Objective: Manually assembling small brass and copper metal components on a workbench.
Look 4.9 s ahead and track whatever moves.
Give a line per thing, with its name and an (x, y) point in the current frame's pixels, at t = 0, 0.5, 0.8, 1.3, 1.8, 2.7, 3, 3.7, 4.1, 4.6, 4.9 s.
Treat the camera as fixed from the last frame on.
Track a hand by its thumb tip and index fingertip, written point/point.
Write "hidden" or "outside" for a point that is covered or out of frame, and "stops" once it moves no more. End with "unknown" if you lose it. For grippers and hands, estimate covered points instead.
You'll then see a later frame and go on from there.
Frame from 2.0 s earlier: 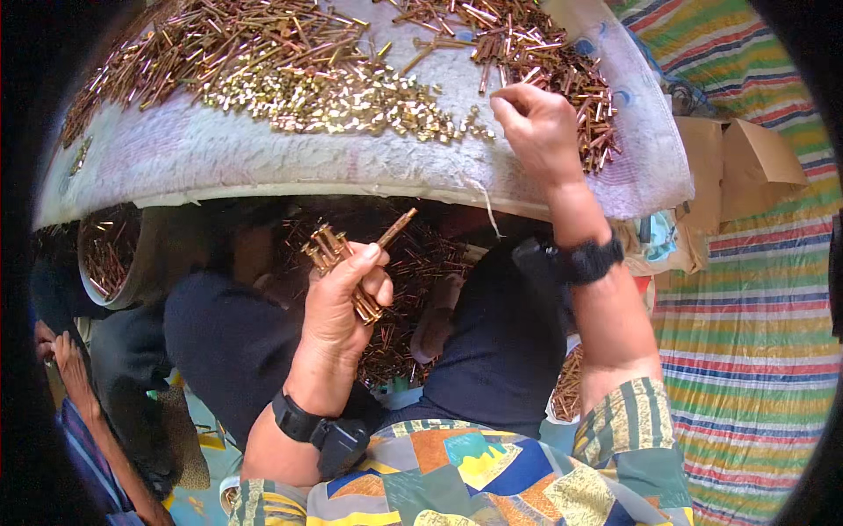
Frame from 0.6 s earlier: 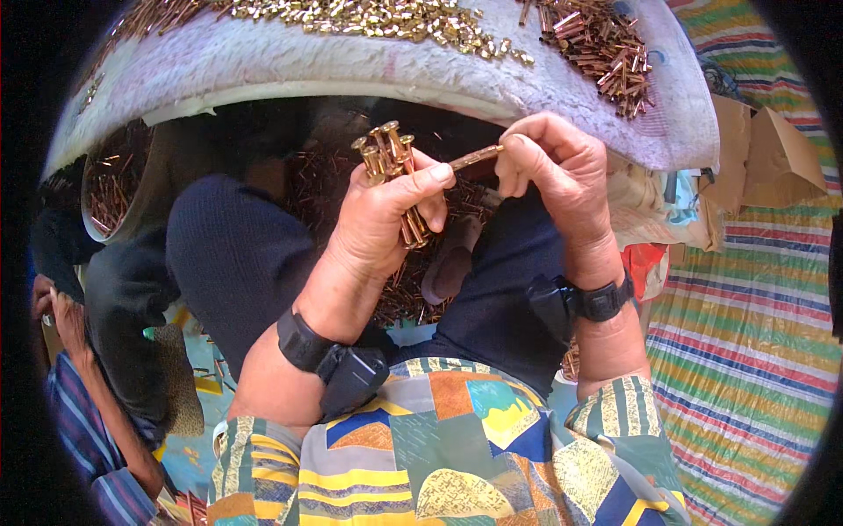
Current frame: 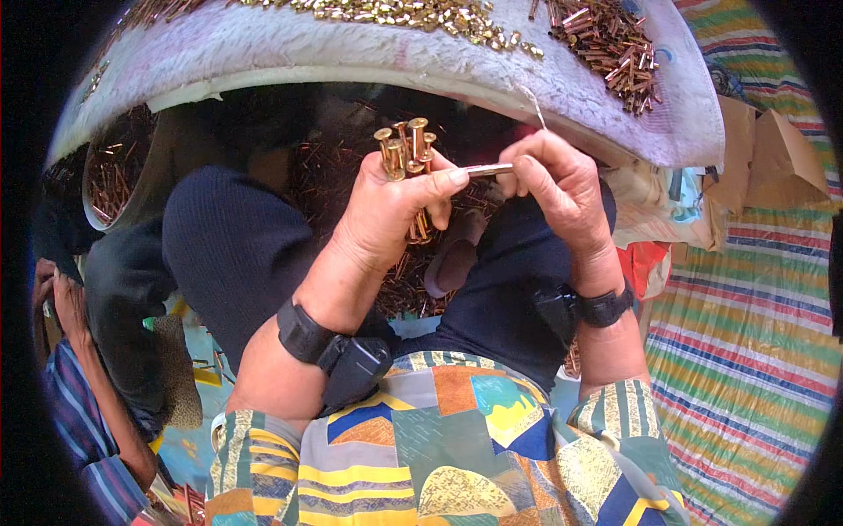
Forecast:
bunch of brass bolts: (411, 174) (401, 173) (403, 173) (414, 179) (425, 176) (414, 172) (408, 165) (400, 156) stops
long brass bolt: hidden hidden hidden hidden (509, 156) (487, 159) (481, 141) (476, 133) (482, 144) (471, 132) (480, 134)
brass sleeve tube: hidden hidden hidden hidden hidden hidden hidden (532, 107) (490, 140) (476, 130) (486, 132)
left hand: (462, 174)/(456, 180) (454, 178)/(449, 184) (454, 178)/(450, 183) (463, 195)/(456, 185) (476, 173)/(471, 171) (450, 164)/(452, 171) (440, 151)/(445, 160) (435, 141)/(440, 148) (439, 147)/(447, 149) (432, 138)/(438, 145) (436, 139)/(443, 146)
right hand: (534, 136)/(526, 167) (516, 148)/(514, 184) (509, 152)/(510, 184) (462, 163)/(470, 173) (547, 129)/(536, 132) (580, 55)/(584, 42) (592, 44)/(595, 36) (574, 92)/(565, 84) (545, 86)/(534, 93) (552, 52)/(551, 49) (539, 118)/(531, 104)

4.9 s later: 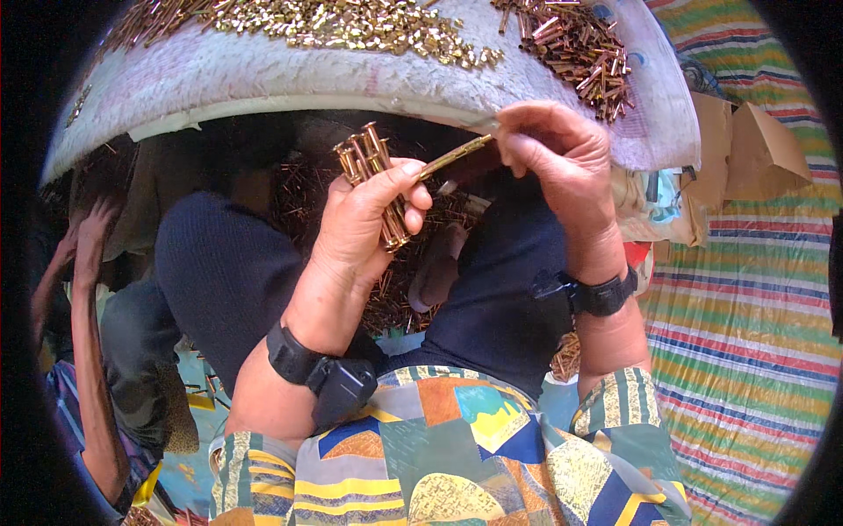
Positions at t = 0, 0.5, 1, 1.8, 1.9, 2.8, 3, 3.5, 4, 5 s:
bunch of brass bolts: (375, 181) (358, 181) (361, 180) (370, 182) (369, 182) (372, 183) (372, 185) (375, 188) (376, 187) (412, 214)
long brass bolt: (453, 156) (430, 149) (434, 147) (449, 156) (448, 157) (450, 178) (451, 182) (454, 191) (453, 190) hidden
brass sleeve tube: (458, 154) (434, 146) (438, 144) (452, 155) (451, 155) (454, 177) (455, 180) (458, 189) (456, 190) hidden
small brass cone nut: hidden hidden (497, 53) (491, 136) (490, 137) (490, 168) (490, 174) (492, 186) (488, 186) hidden
left hand: (410, 164)/(417, 170) (390, 161)/(396, 164) (392, 159)/(401, 163) (409, 164)/(414, 167) (406, 164)/(414, 166) (417, 178)/(419, 176) (414, 178)/(418, 182) (420, 184)/(421, 186) (420, 185)/(420, 187) (455, 251)/(452, 247)
right hand: (510, 138)/(502, 124) (518, 68)/(512, 59) (515, 72)/(502, 62) (497, 137)/(487, 126) (496, 137)/(487, 126) (494, 159)/(497, 195) (491, 158)/(495, 194) (501, 165)/(505, 209) (508, 156)/(496, 192) (433, 199)/(414, 155)

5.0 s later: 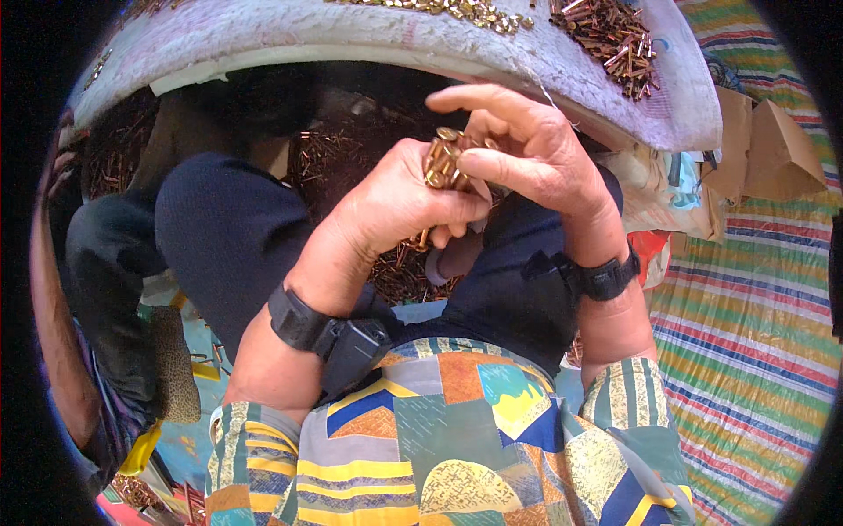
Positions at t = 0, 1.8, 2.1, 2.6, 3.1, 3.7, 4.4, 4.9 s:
bunch of brass bolts: (444, 168) (466, 134) (455, 138) (456, 135) (454, 139) (475, 161) (434, 145) (463, 149)
left hand: (487, 209)/(483, 205) (514, 137)/(516, 127) (509, 164)/(511, 153) (505, 155)/(504, 154) (516, 159)/(522, 157) (514, 201)/(516, 201) (458, 109)/(470, 124) (511, 144)/(515, 147)
right hand: (467, 152)/(449, 109) (516, 131)/(524, 91) (519, 97)/(503, 86) (486, 107)/(481, 105) (572, 75)/(551, 71) (508, 138)/(494, 131) (487, 172)/(481, 133) (595, 99)/(566, 79)

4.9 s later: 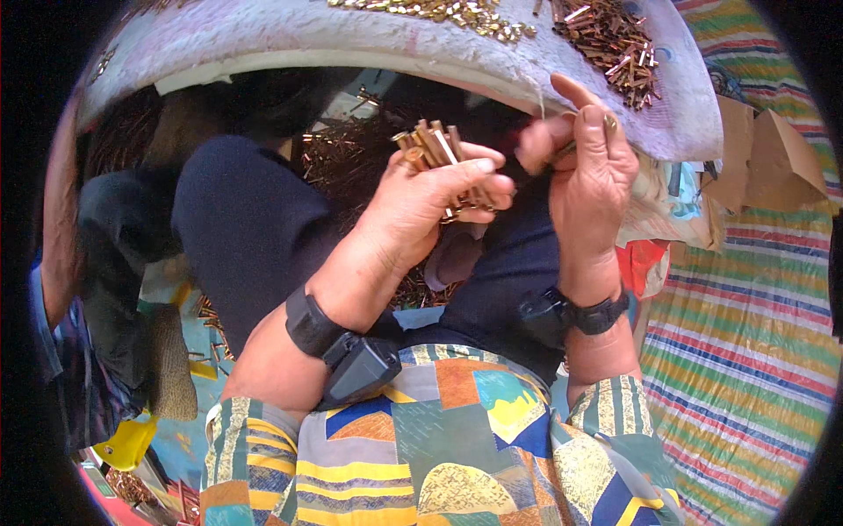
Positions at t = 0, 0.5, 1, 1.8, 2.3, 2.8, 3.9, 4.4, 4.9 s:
bunch of brass bolts: (441, 163) (422, 181) (392, 176) (385, 174) (381, 166) (383, 162) (360, 156) (367, 152) (371, 158)
long brass bolt: hidden (479, 192) (464, 161) (451, 153) (449, 142) (457, 145) (436, 130) (448, 128) (454, 143)
copper sleeve tube: hidden hidden hidden hidden (564, 111) (485, 134) (439, 127) (450, 127) (456, 141)
small brass cone nut: hidden hidden hidden hidden hidden hidden hidden (487, 108) (495, 124)
left hand: (489, 158)/(495, 160) (469, 197)/(468, 196) (430, 169)/(434, 172) (421, 166)/(423, 173) (413, 153)/(418, 160) (427, 153)/(433, 156) (401, 143)/(409, 143) (408, 140)/(415, 141) (415, 150)/(423, 152)
right hand: (575, 109)/(546, 89) (499, 194)/(477, 134) (586, 57)/(608, 54) (605, 87)/(615, 87) (602, 115)/(591, 97) (524, 121)/(516, 119) (509, 32)/(516, 29) (492, 121)/(491, 96) (496, 131)/(499, 98)

